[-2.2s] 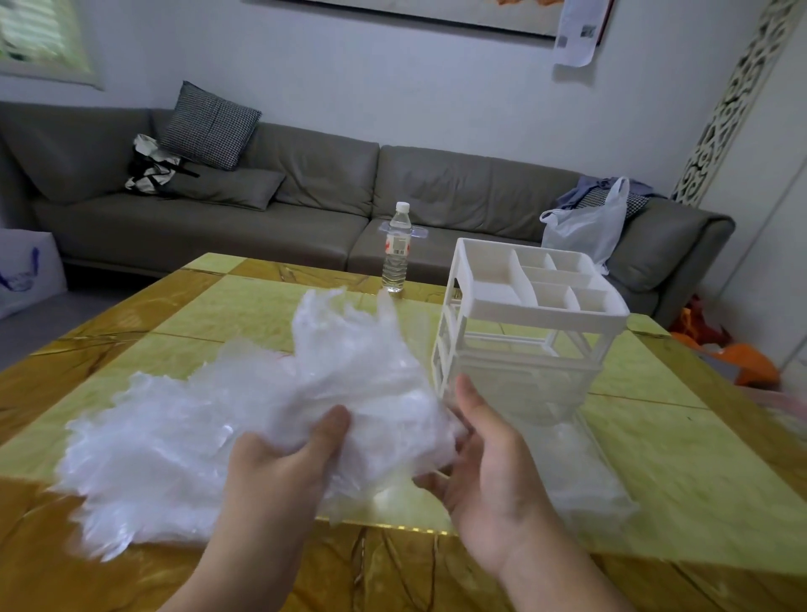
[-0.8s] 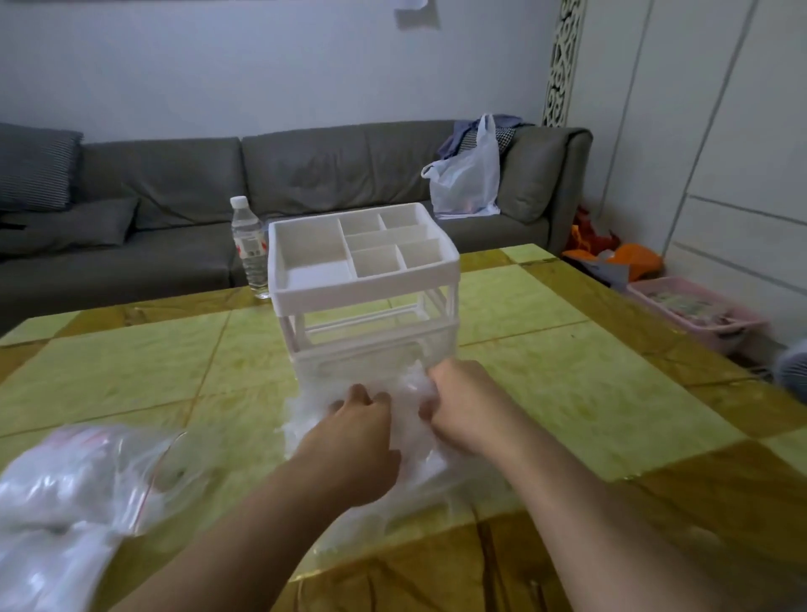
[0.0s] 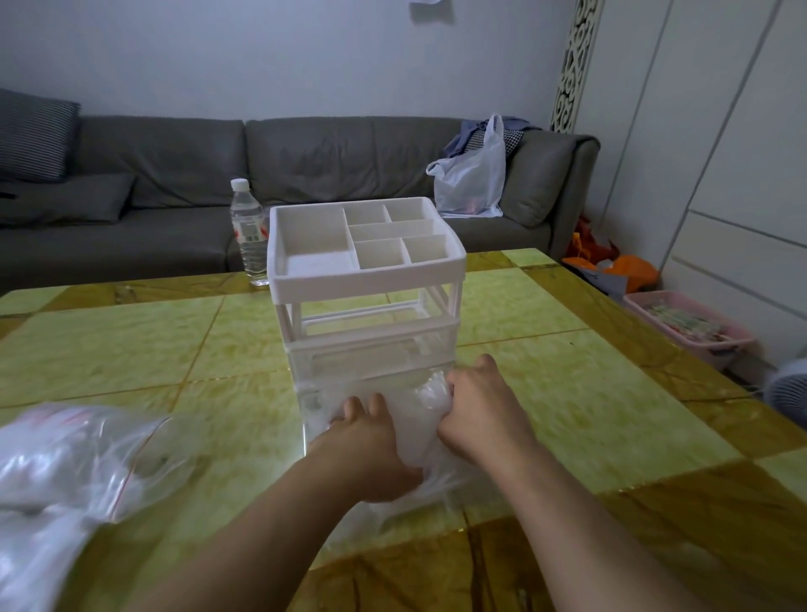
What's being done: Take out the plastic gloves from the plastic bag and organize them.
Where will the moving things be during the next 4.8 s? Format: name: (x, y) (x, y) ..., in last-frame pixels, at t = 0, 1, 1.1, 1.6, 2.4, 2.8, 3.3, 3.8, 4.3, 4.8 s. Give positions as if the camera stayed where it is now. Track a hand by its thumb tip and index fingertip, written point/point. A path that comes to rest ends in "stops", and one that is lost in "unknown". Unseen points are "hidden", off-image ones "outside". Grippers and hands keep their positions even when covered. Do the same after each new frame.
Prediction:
bunch of clear plastic gloves: (403, 435) (394, 433) (392, 437) (384, 472) (365, 490) (354, 494) (223, 568) stops
clear plastic drawer: (397, 461) (397, 461) (389, 460) (381, 493) (367, 503) stops
left hand: (426, 473)/(377, 400) (423, 468)/(363, 397) (418, 459)/(375, 394) (401, 523)/(361, 432) (368, 498)/(345, 442) (351, 501)/(342, 452) (64, 592)/outside (14, 601)/(3, 583) outside outside
right hand: (456, 412)/(451, 405) (404, 473)/(416, 406) (401, 479)/(417, 396) (392, 519)/(410, 418) (389, 514)/(395, 442) (387, 491)/(384, 462) (288, 502)/(246, 511) (201, 559)/(152, 581) (198, 555)/(162, 577) outside/(21, 586)

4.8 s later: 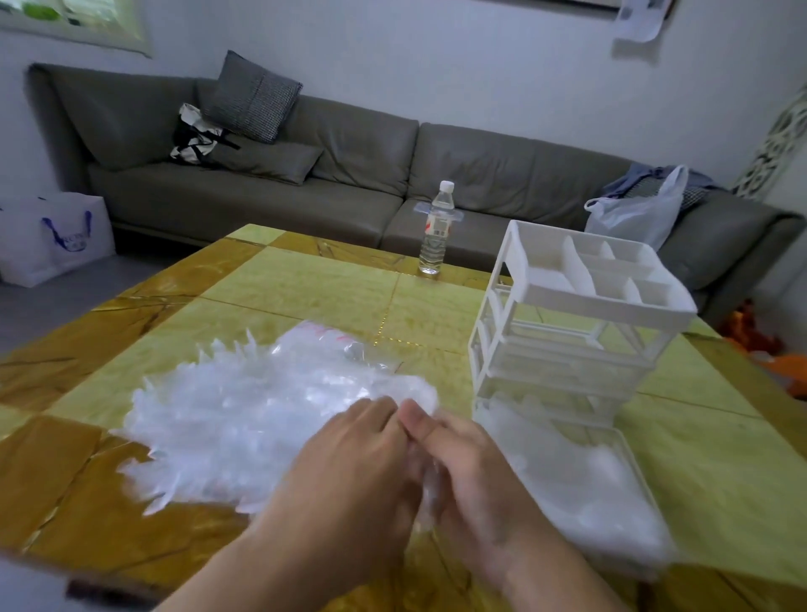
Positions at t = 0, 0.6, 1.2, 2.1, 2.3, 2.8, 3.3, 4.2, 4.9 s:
bunch of clear plastic gloves: (334, 404) (377, 498) (348, 450) (359, 481) (357, 491) (386, 480) (477, 342) (433, 374) (466, 423)
left hand: (413, 475)/(410, 465) (401, 432)/(381, 429) (352, 391)/(360, 388) (383, 422)/(375, 414) (374, 421)/(363, 424) (356, 394)/(349, 401) (413, 429)/(411, 458) (388, 375)/(401, 410) (430, 418)/(420, 416)
right hand: (391, 402)/(394, 440) (421, 412)/(413, 437) (394, 441)/(387, 470) (392, 438)/(407, 430) (426, 456)/(402, 452) (441, 437)/(433, 451) (513, 373)/(507, 363) (472, 417)/(462, 402) (506, 381)/(498, 393)

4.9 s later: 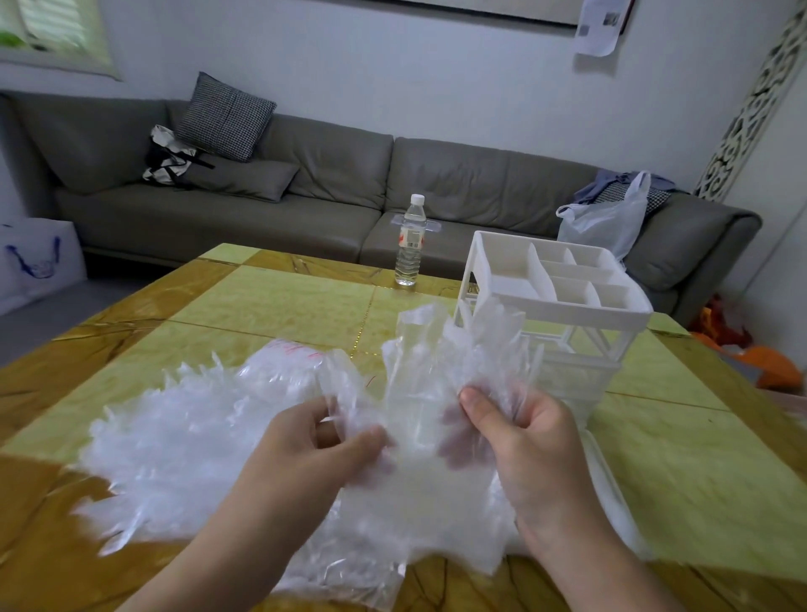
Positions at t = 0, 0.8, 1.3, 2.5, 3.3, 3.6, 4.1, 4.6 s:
bunch of clear plastic gloves: (429, 435) (419, 437) (425, 442) (382, 371) (499, 406) (518, 486) (556, 492) (545, 491)
left hand: (391, 432)/(383, 430) (408, 438)/(399, 441) (428, 472)/(419, 418) (369, 410)/(381, 383) (420, 438)/(406, 399) (489, 443)/(517, 428) (534, 501)/(530, 455) (553, 517)/(534, 446)
right hand: (468, 390)/(461, 402) (500, 373)/(470, 400) (467, 392)/(454, 385) (448, 439)/(437, 439) (552, 411)/(545, 411) (577, 456)/(566, 466) (589, 452)/(598, 470) (593, 449)/(586, 429)

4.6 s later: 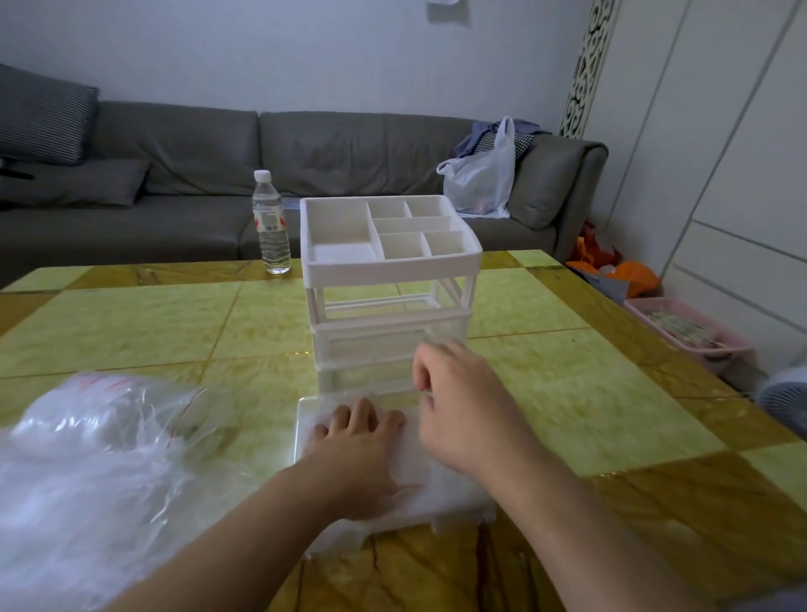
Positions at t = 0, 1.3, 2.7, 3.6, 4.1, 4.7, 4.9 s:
bunch of clear plastic gloves: (403, 461) (383, 449) (395, 447) (313, 491) (313, 491) (313, 491) hidden
bunch of clear plastic gloves: hidden hidden hidden outside (76, 609) (77, 545) (147, 415)
left hand: (418, 483)/(400, 414) (396, 479)/(374, 417) (402, 467)/(348, 415) (119, 523)/(127, 476) (89, 534)/(91, 503) outside outside
right hand: (437, 405)/(423, 388) (411, 493)/(416, 410) (398, 482)/(413, 422) (172, 537)/(139, 493) (195, 518)/(173, 525) (212, 467)/(210, 477) (265, 392)/(247, 388)

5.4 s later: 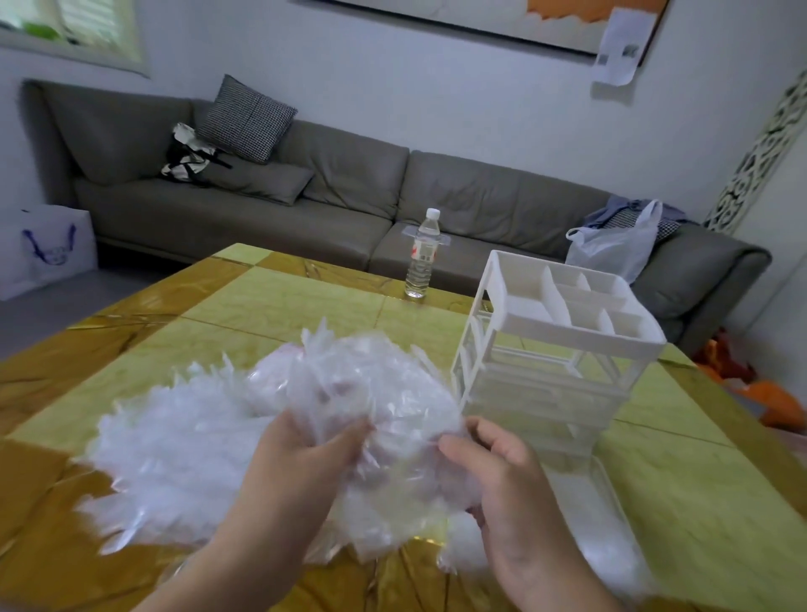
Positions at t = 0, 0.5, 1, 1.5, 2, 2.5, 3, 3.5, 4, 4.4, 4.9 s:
bunch of clear plastic gloves: (378, 423) (417, 451) (426, 464) (414, 435) (402, 406) (445, 423) (545, 496) (590, 518) (590, 525) (567, 508) (579, 505)
left hand: (368, 427)/(376, 413) (370, 450)/(378, 408) (396, 434)/(395, 431) (382, 438)/(377, 418) (362, 410)/(366, 439) (393, 409)/(418, 409) (540, 533)/(545, 539) (540, 524)/(527, 461) (549, 530)/(520, 466) (554, 532)/(529, 466) (549, 516)/(537, 456)
right hand: (436, 445)/(435, 451) (486, 407)/(461, 424) (482, 403)/(473, 417) (438, 429)/(432, 430) (438, 453)/(440, 458) (455, 437)/(441, 430) (573, 478)/(601, 487) (593, 482)/(610, 495) (607, 499)/(605, 459) (551, 539)/(547, 487) (541, 552)/(533, 456)

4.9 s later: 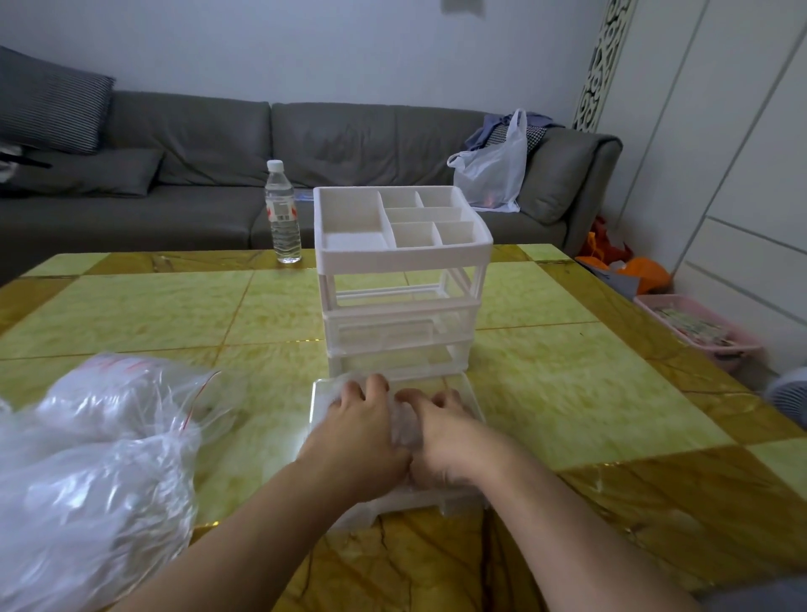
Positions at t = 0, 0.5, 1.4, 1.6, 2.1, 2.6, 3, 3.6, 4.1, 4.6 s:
bunch of clear plastic gloves: (403, 429) (404, 434) (411, 447) (398, 452) (243, 475) (243, 475) (243, 475) (243, 475) (243, 475) hidden
clear plastic glove: hidden hidden hidden hidden (39, 530) (84, 539) (64, 485) (137, 500) (164, 511) (245, 524)
left hand: (408, 444)/(394, 390) (411, 456)/(388, 398) (391, 436)/(380, 397) (370, 444)/(377, 427) (259, 427)/(282, 405) (104, 484)/(117, 458) (74, 446)/(43, 454) (123, 441)/(118, 453) (135, 410)/(155, 432) (208, 468)/(208, 429)
right hand: (409, 480)/(398, 390) (401, 476)/(389, 396) (436, 461)/(422, 425) (430, 449)/(419, 416) (398, 395)/(373, 386) (277, 453)/(242, 456) (138, 506)/(169, 422) (265, 410)/(249, 431) (269, 411)/(267, 424) (302, 428)/(302, 435)

